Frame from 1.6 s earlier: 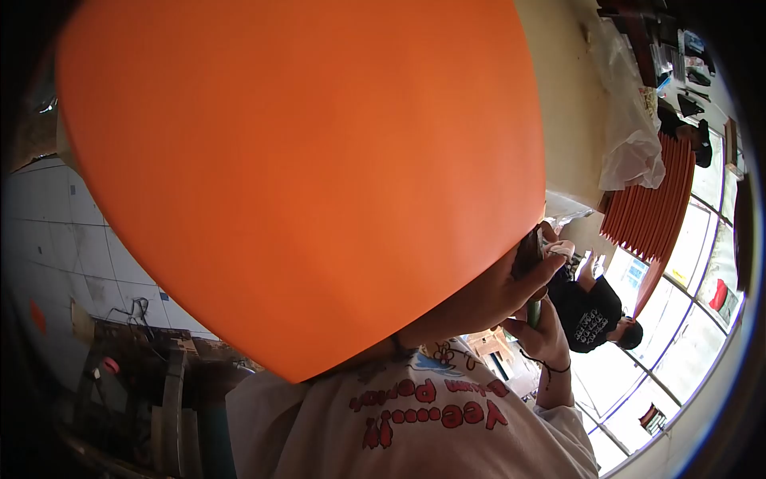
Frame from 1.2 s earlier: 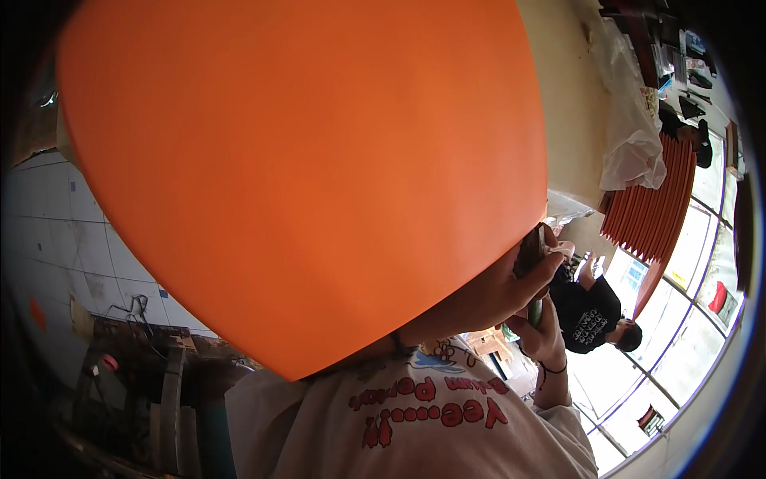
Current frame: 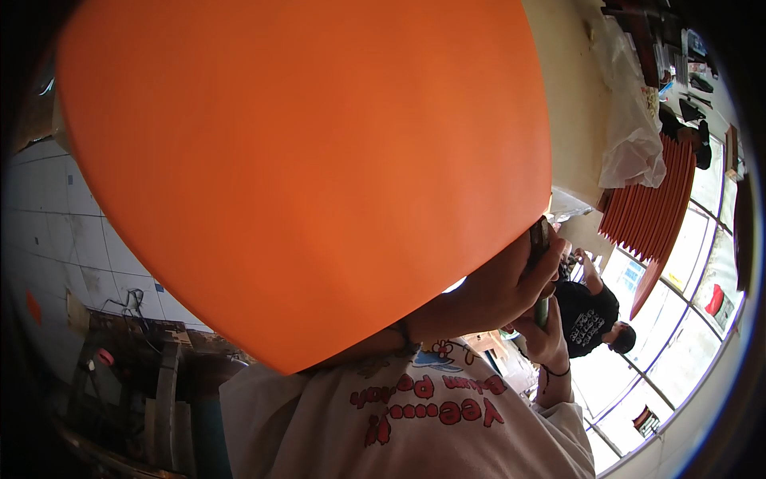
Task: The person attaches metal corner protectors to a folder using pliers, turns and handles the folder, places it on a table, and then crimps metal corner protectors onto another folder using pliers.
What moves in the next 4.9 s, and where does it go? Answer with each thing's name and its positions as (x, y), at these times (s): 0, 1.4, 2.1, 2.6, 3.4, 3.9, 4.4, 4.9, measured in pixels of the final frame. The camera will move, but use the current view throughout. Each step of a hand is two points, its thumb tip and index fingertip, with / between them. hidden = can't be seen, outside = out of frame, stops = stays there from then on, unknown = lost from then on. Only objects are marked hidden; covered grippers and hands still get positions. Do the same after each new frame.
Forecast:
orange folder: (309, 134) (309, 115) (305, 123) (306, 122) (304, 118) (310, 113) (311, 114) (305, 122)
green-handled pliers: (541, 275) (535, 268) stops
left hand: (553, 245)/(542, 252) (559, 244)/(550, 236) (559, 242)/(550, 244) (557, 233)/(550, 246) (549, 229)/(547, 241) (556, 237)/(549, 234) (553, 237)/(547, 230) (552, 238)/(546, 242)
right hand: (517, 321)/(515, 299) (510, 323)/(503, 300) (509, 319)/(505, 303) (514, 306)/(511, 281) (506, 302)/(505, 280) (506, 317)/(501, 286) (511, 308)/(502, 286) (520, 305)/(514, 296)

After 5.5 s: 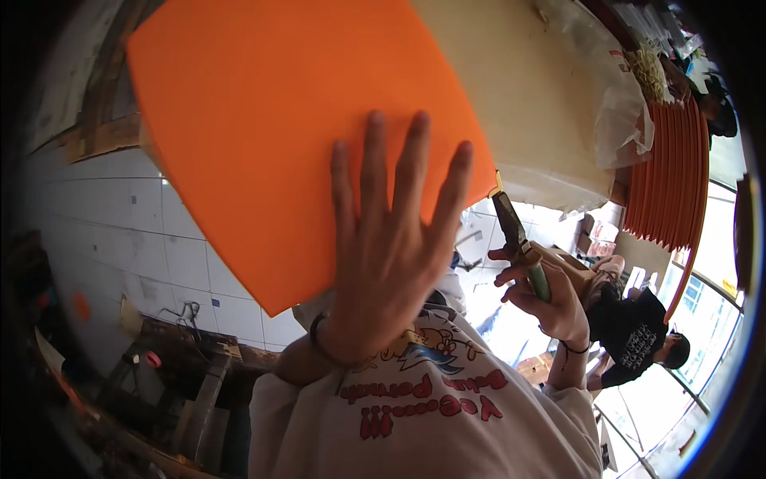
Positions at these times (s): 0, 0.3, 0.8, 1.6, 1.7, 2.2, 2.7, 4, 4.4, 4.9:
orange folder: (305, 126) (296, 106) (233, 59) (221, 100) (223, 102) (225, 105) (227, 105) stops
green-handled pliers: (522, 249) (548, 261) (481, 274) (404, 291) (403, 291) (401, 291) (405, 288) (415, 274) (407, 275) (390, 287)
left hand: (436, 226)/(462, 161) (421, 230)/(454, 181) (189, 251)/(173, 229) (260, 260)/(254, 228) (271, 259)/(269, 230) (269, 259)/(272, 235) (275, 258)/(277, 235) (275, 254)/(281, 238) stops
right hand: (518, 299)/(507, 282) (537, 307)/(527, 284) (486, 318)/(469, 297) (416, 343)/(379, 299) (415, 343)/(378, 301) (413, 336)/(374, 305) (427, 329)/(374, 276) (430, 306)/(415, 288) (424, 310)/(413, 293) (410, 342)/(371, 307)

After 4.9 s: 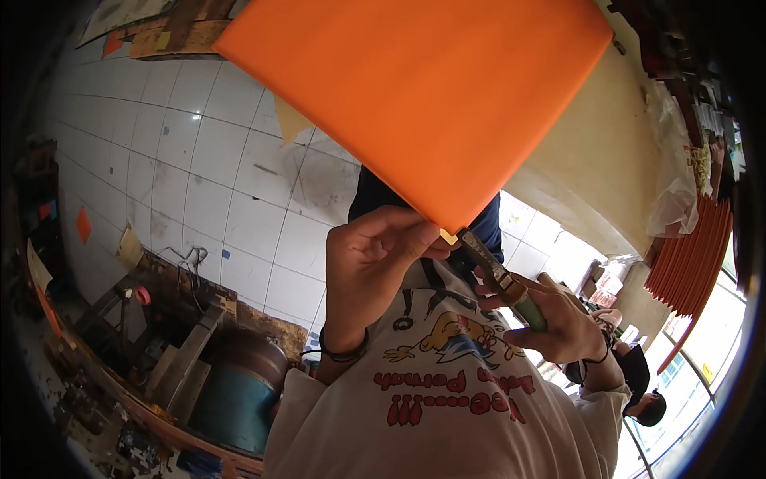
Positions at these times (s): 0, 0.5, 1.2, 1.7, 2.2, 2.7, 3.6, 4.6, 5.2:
orange folder: (427, 65) (425, 66) (416, 69) (419, 69) (416, 69) (413, 69) (421, 66) (434, 73) (458, 81)
green-handled pliers: (506, 285) (501, 287) (501, 280) (504, 283) (508, 281) (501, 287) (512, 278) (508, 280) (544, 218)
right hand: (510, 336)/(487, 300) (514, 328)/(497, 304) (514, 316)/(503, 296) (507, 328)/(487, 305) (512, 318)/(498, 303) (503, 334)/(483, 298) (518, 316)/(504, 307) (516, 325)/(503, 308) (510, 281)/(511, 263)

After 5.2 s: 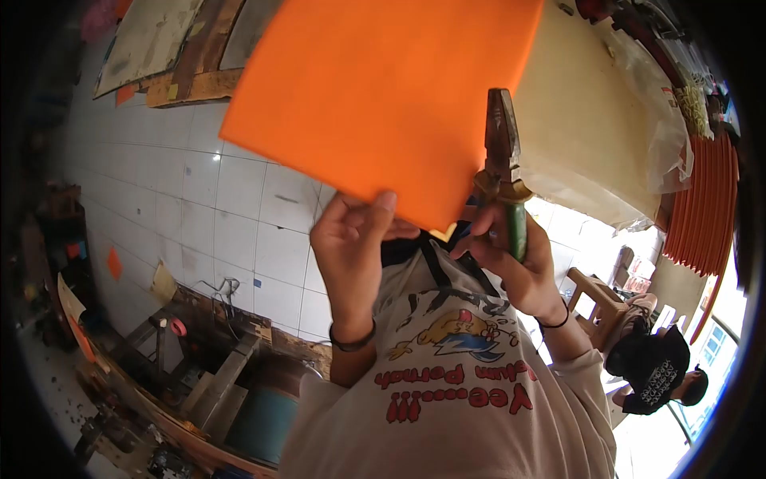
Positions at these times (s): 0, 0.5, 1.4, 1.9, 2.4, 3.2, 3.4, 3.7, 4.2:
orange folder: (385, 81) (399, 93) (422, 84) (418, 84) (418, 86) (417, 91) (420, 91) (417, 91) (413, 92)
green-handled pliers: (504, 183) (560, 178) (535, 257) (539, 251) (539, 250) (544, 252) (550, 255) (547, 254) (539, 257)
left hand: (382, 190)/(384, 184) (459, 225)/(468, 202) (464, 198)/(491, 195) (462, 201)/(488, 201) (491, 241)/(512, 225) (497, 195)/(509, 208) (502, 189)/(512, 202) (501, 187)/(511, 196) (502, 186)/(510, 194)
right hand: (484, 251)/(477, 231) (545, 232)/(544, 218) (521, 303)/(511, 273) (529, 296)/(522, 274) (530, 291)/(520, 265) (534, 312)/(536, 293) (540, 317)/(536, 293) (537, 317)/(520, 268) (534, 313)/(517, 274)

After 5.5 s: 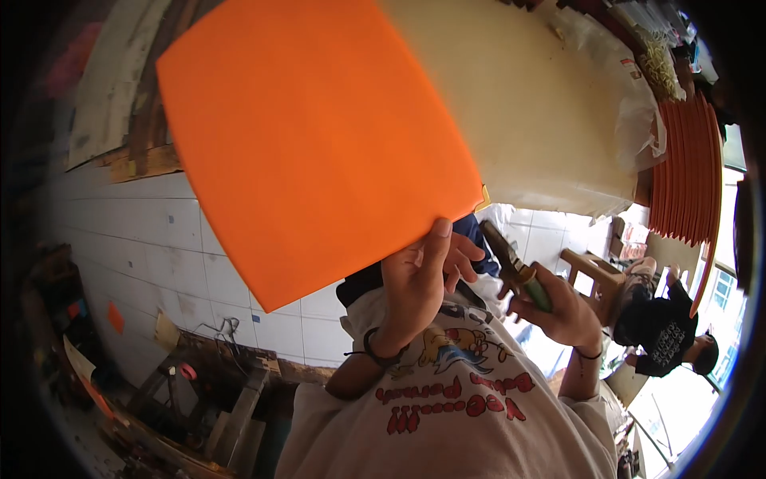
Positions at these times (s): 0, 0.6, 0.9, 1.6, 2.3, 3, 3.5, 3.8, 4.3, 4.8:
orange folder: (314, 141) (308, 130) (288, 137) (242, 198) outside outside outside outside outside outside
green-handled pliers: (518, 272) (566, 111) (568, 114) (622, 143) stops
left hand: (439, 219)/(463, 222) (416, 229)/(455, 167) (368, 247)/(438, 200) unknown
right hand: (514, 307)/(518, 287) (561, 147)/(579, 126) (562, 142)/(582, 129) unknown

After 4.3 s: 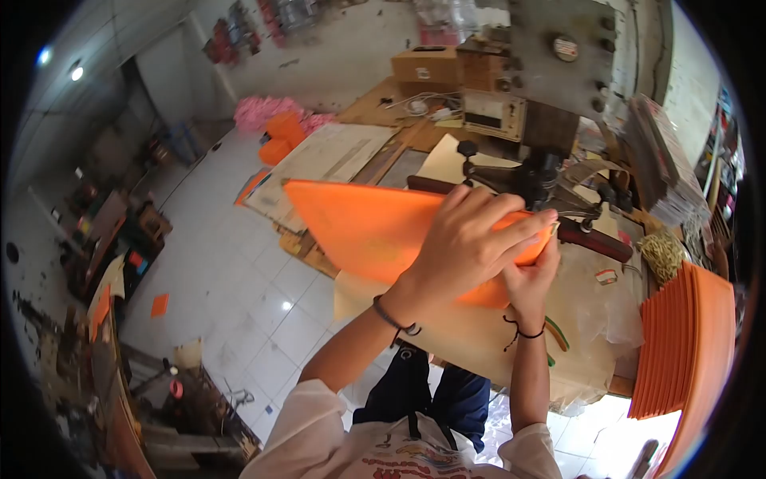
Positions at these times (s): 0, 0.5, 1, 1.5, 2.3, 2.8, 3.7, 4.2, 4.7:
orange folder: (407, 237) (429, 247) (411, 236) (402, 229) (389, 225) (375, 220) (380, 226) stops
left hand: (526, 238)/(549, 213) (360, 198)/(346, 170) (293, 190)/(286, 172) (297, 197)/(287, 178) (295, 197)/(285, 175) (308, 176)/(305, 154) (310, 161)/(315, 148) (319, 159)/(321, 145) (317, 158)/(317, 148)
right hand: (498, 246)/(522, 216) (497, 239)/(516, 216) (496, 241)/(520, 221) (506, 271)/(546, 243) (511, 298)/(520, 267) (483, 323)/(481, 292) (480, 344)/(475, 300) stops

